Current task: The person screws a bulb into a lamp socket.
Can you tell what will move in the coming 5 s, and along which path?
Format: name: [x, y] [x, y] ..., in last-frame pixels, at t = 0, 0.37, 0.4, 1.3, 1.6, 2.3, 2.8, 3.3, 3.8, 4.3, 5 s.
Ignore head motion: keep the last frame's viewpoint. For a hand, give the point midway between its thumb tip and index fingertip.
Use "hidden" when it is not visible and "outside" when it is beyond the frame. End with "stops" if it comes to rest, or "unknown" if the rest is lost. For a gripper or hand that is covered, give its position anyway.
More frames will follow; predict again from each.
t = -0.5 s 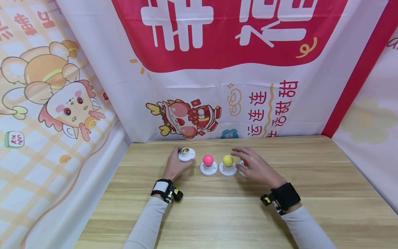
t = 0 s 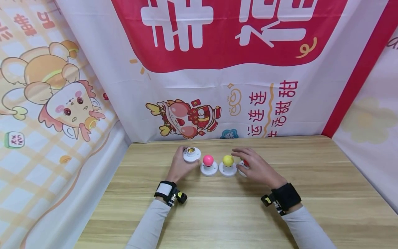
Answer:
white lamp socket: [192, 154] [196, 156] [197, 156] [210, 162] [214, 165] [222, 172] [224, 174] stops
left hand: [192, 154] [196, 156] [197, 156] [210, 163] [215, 167] [222, 173] [224, 176] stops
right hand: [230, 160] [231, 159] [231, 159] [234, 157] [236, 155] [245, 149] [244, 152] [243, 154] stops

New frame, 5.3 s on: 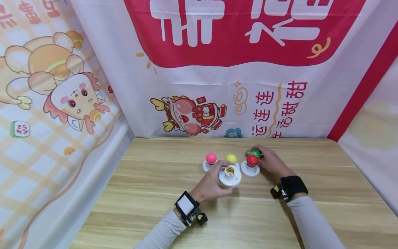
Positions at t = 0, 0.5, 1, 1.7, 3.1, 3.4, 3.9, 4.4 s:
green light bulb: [255, 154] [259, 154] [260, 153] [261, 150] [243, 162] [241, 165] stops
right hand: [249, 155] [253, 154] [255, 154] [255, 150] [237, 162] [235, 165] [234, 166] [232, 168]

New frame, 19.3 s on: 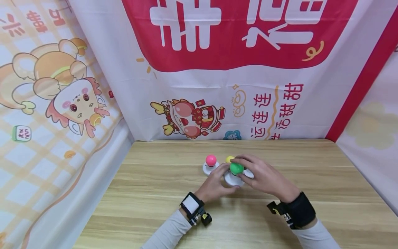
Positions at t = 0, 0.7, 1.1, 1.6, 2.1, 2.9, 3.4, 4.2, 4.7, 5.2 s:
white lamp socket: [234, 178] [232, 178] [233, 177] [233, 178] [233, 177] [222, 178] [216, 178] [207, 177] [201, 177] [197, 174]
green light bulb: [236, 168] [234, 169] [234, 168] [235, 168] [235, 167] [224, 169] [218, 168] [208, 168] [202, 168] [198, 164]
left hand: [235, 175] [232, 175] [233, 175] [234, 175] [234, 175] [223, 176] [216, 175] [206, 175] [201, 174] [196, 171]
right hand: [231, 169] [228, 168] [229, 168] [229, 169] [229, 168] [219, 168] [213, 168] [204, 169] [198, 169] [196, 165]

